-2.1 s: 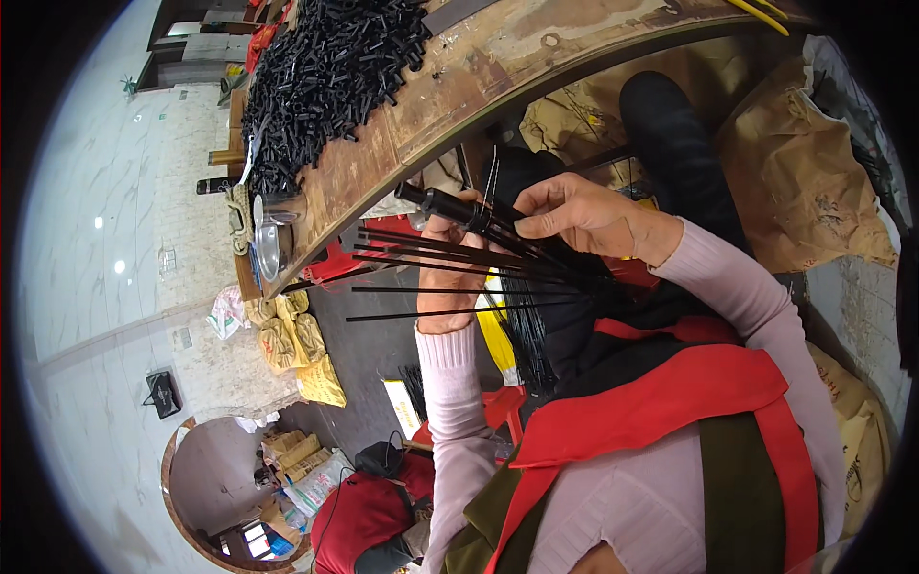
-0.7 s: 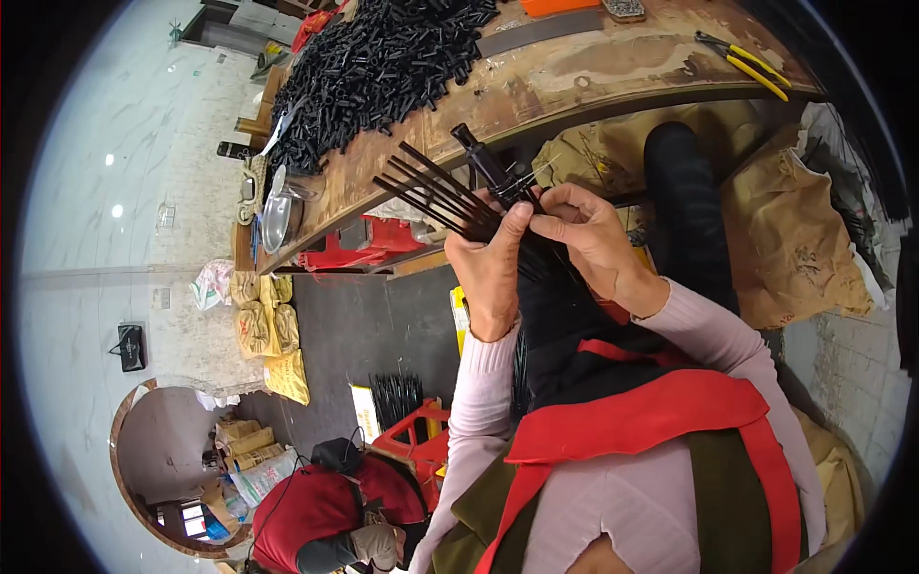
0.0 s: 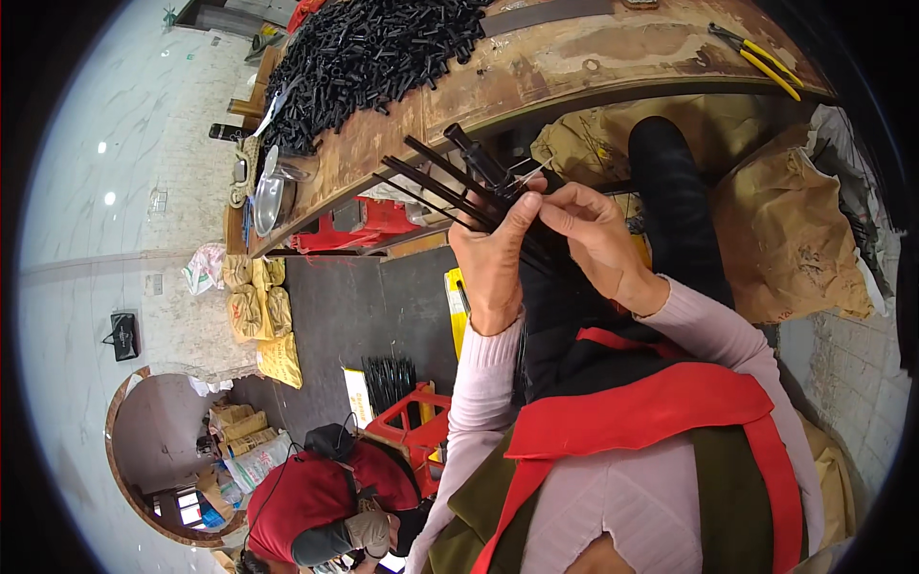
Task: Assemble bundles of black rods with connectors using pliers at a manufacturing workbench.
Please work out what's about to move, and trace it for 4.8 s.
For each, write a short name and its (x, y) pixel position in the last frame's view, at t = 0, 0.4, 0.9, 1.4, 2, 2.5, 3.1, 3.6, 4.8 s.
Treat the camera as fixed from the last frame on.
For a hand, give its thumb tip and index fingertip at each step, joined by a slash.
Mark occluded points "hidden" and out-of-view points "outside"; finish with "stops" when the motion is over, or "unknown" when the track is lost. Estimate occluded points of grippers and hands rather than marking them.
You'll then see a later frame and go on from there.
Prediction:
black rod bundle with long tubular connector: (497, 212) (500, 206) (507, 204) (516, 197) (567, 161) (559, 176) (567, 186) stops
yellow-handled pliers: (754, 56) (754, 56) (754, 56) (754, 56) (752, 46) (712, 122) (638, 164) (610, 155) (637, 188)
left hand: (533, 194)/(524, 177) (539, 193)/(531, 175) (539, 189)/(536, 176) (547, 180)/(553, 174) (600, 174)/(604, 157) (599, 176)/(605, 165) (602, 188)/(619, 172) (598, 178)/(614, 155) (591, 189)/(618, 164)
right hand: (546, 211)/(545, 203) (548, 205)/(548, 205) (547, 201)/(530, 192) (555, 199)/(532, 186) (755, 64)/(765, 39) (710, 168)/(695, 172) (654, 220)/(631, 188) (665, 230)/(663, 194) (684, 253)/(674, 234)

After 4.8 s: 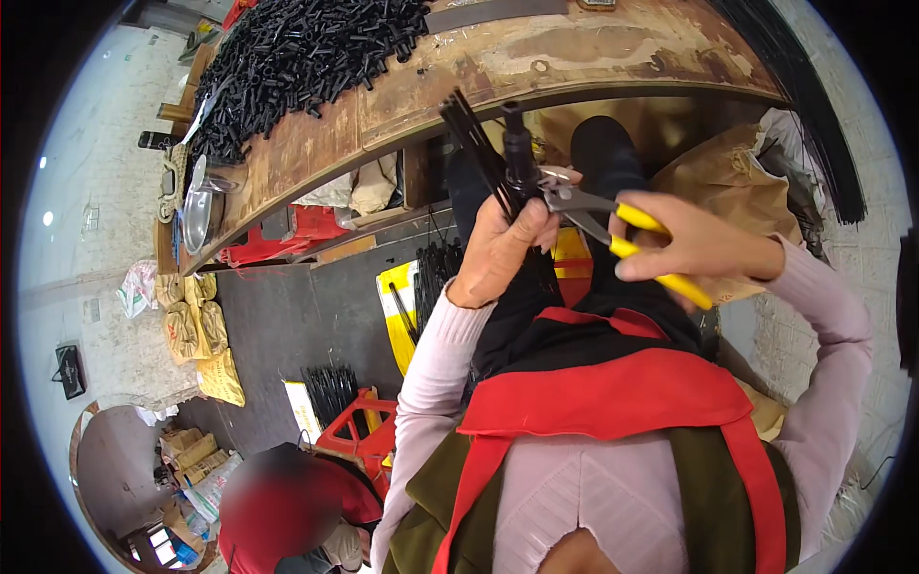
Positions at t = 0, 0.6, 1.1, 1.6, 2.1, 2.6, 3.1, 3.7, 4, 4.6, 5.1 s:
black rod bundle with long tubular connector: (517, 194) (503, 200) (507, 205) (509, 203) (504, 192) (485, 194) (505, 189) (478, 194) (491, 200) (490, 202) (488, 213)
yellow-handled pliers: (623, 232) (601, 228) (602, 241) (605, 243) (603, 234) (593, 207) (616, 176) (608, 197) (617, 178) (611, 179) (618, 185)
left hand: (543, 203)/(567, 173) (528, 207)/(544, 214) (532, 209)/(542, 222) (536, 202)/(563, 182) (528, 193)/(544, 198) (514, 195)/(522, 208) (537, 193)/(543, 197) (502, 190)/(515, 190) (523, 200)/(530, 203) (523, 201)/(520, 196) (522, 212)/(516, 207)
right hand: (637, 263)/(625, 242) (601, 233)/(603, 262) (604, 244)/(623, 279) (604, 251)/(630, 271) (592, 240)/(618, 269) (586, 230)/(623, 243) (601, 212)/(640, 223) (618, 221)/(575, 180) (631, 200)/(576, 151) (628, 185)/(576, 141) (626, 191)/(581, 142)

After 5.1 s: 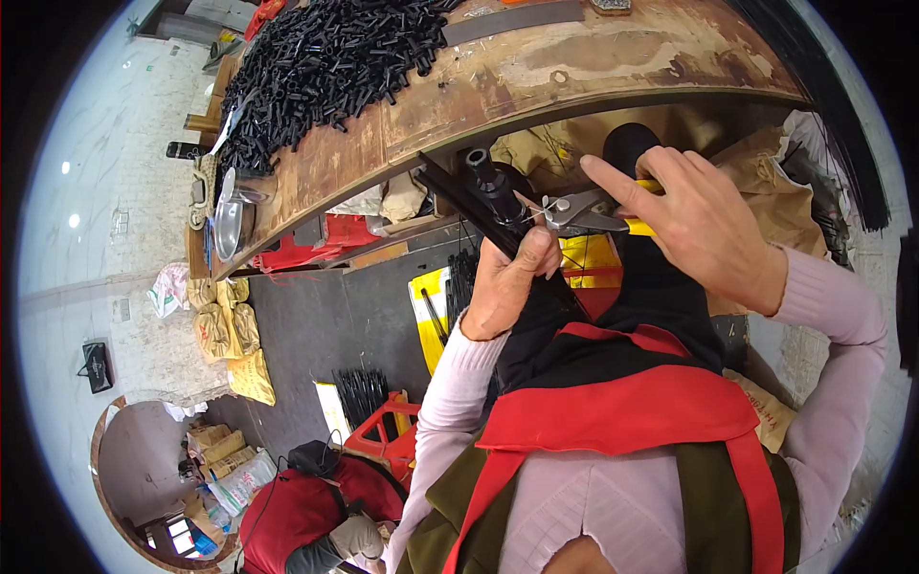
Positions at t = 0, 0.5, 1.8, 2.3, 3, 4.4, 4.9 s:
black rod bundle with long tubular connector: (510, 230) (509, 238) (521, 204) (515, 208) (495, 241) (504, 222) (511, 233)
yellow-handled pliers: (629, 211) (628, 243) (628, 191) (623, 191) (608, 247) (609, 230) (625, 254)
left hand: (543, 230)/(538, 223) (542, 247)/(538, 239) (551, 192)/(550, 199) (545, 199)/(546, 214) (519, 233)/(527, 193) (541, 223)/(549, 203) (546, 246)/(543, 222)
right hand: (647, 207)/(600, 158) (641, 278)/(622, 219) (658, 224)/(623, 152) (654, 208)/(615, 151) (626, 279)/(593, 230) (608, 244)/(593, 216) (610, 271)/(626, 281)

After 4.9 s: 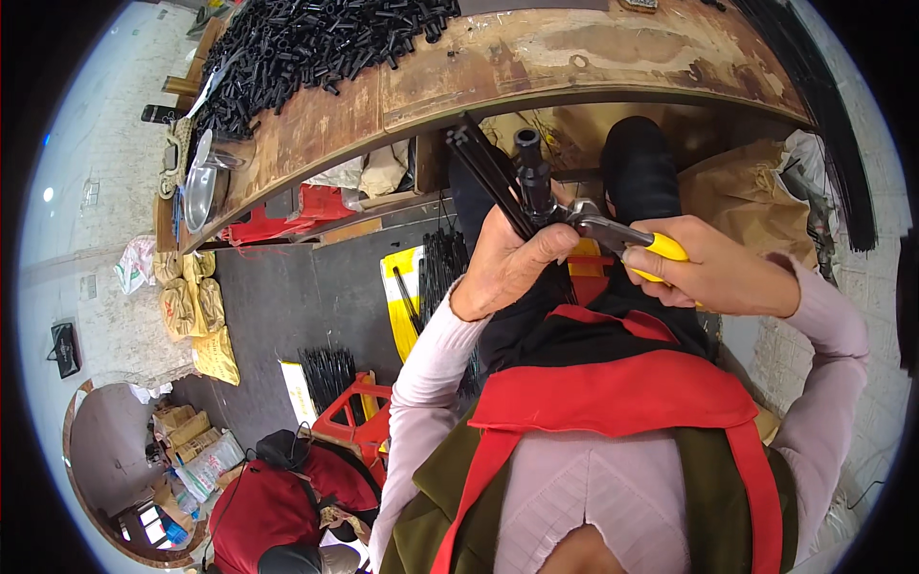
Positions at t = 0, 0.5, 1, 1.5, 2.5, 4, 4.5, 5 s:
black rod bundle with long tubular connector: (531, 215) (536, 214) (539, 211) (524, 158) (508, 182) (564, 220) (557, 222) (536, 216)
yellow-handled pliers: (643, 248) (646, 249) (644, 243) (669, 21) outside (667, 199) (662, 222) (668, 253)
left hand: (573, 232)/(562, 207) (581, 234)/(571, 207) (586, 227)/(587, 224) (535, 136)/(549, 127) (534, 173)/(549, 165) (573, 217)/(599, 163) (556, 206)/(600, 163) (524, 193)/(586, 161)
right hand: (628, 264)/(640, 275) (637, 265)/(617, 267) (624, 259)/(631, 277) (667, 38)/(660, 21) outside (611, 204)/(600, 200) (602, 208)/(604, 199) (643, 253)/(649, 252)

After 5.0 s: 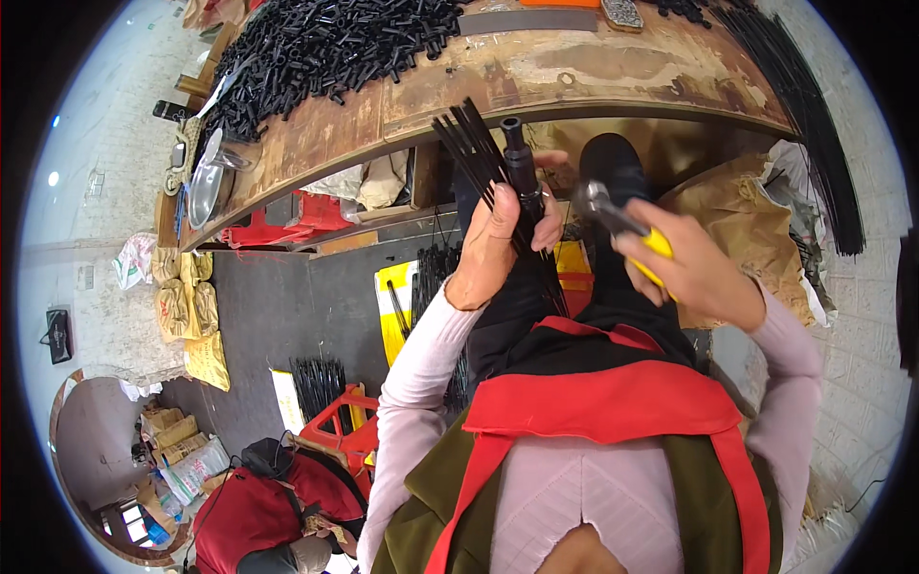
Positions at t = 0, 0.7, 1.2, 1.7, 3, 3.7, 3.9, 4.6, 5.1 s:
black rod bundle with long tubular connector: (517, 210) (534, 237) (540, 213) (376, 161) hidden hidden hidden hidden hidden
yellow-handled pliers: (640, 238) (646, 271) (663, 225) (659, 80) (708, 65) stops
wire-threaded bundle of thin black rods: hidden hidden hidden hidden (577, 225) (577, 218) (582, 211) (582, 168) (588, 173)
left hand: (504, 185)/(566, 162) (523, 219)/(578, 234) (527, 198)/(583, 210) (342, 130)/(385, 124) (563, 201)/(560, 178) (574, 183)/(561, 176) (588, 208)/(579, 187) (574, 152)/(567, 145) (594, 158)/(592, 150)
right hand: (621, 247)/(627, 248) (620, 270)/(622, 286) (648, 246)/(640, 246) (650, 104)/(660, 79) (587, 192)/(569, 162) (594, 195)/(604, 167) (611, 210)/(620, 182) (664, 42)/(666, 38) (642, 40)/(638, 35)

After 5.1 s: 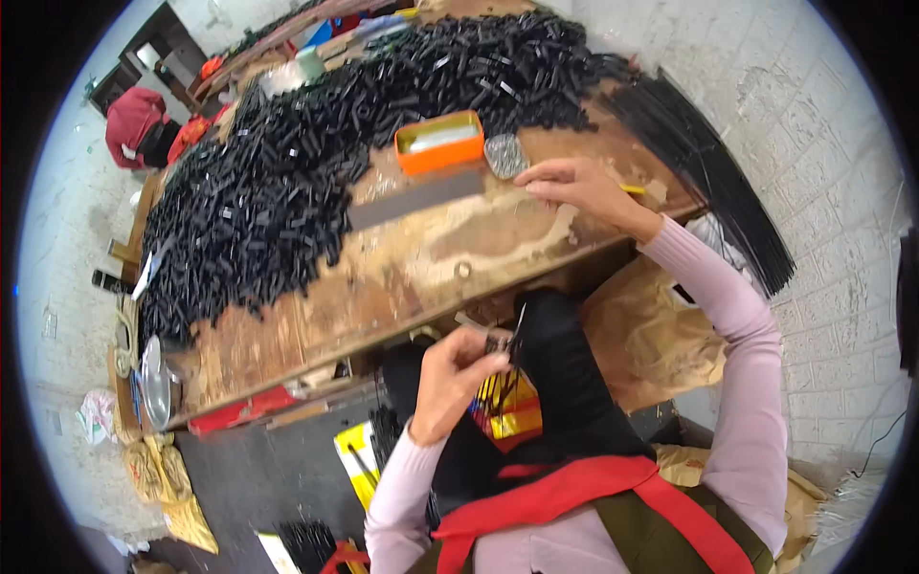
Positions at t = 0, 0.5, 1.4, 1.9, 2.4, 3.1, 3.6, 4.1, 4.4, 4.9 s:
wire-threaded bundle of thin black rods: (501, 376) (536, 420) (544, 429) (566, 423) (595, 422) (587, 410) (483, 426) (442, 439) (434, 445) (434, 422)
short black round connector: hidden (556, 344) (563, 371) (586, 382) (633, 368) (590, 350) (437, 388) (382, 389) (365, 398) (386, 356)
left hand: (504, 359)/(501, 350) (549, 395)/(551, 348) (558, 394)/(560, 364) (567, 393)/(567, 371) (611, 391)/(608, 371) (594, 369)/(573, 358) (464, 399)/(425, 371) (398, 404)/(387, 366) (381, 406)/(368, 377) (398, 362)/(394, 334)
right hand: (533, 193)/(529, 184) (568, 334)/(553, 330) (584, 366)/(578, 360) (601, 386)/(610, 371) (643, 383)/(649, 363) (606, 360)/(607, 331) (475, 399)/(473, 388) (434, 406)/(432, 396) (418, 410)/(416, 399) (564, 276)/(567, 265)

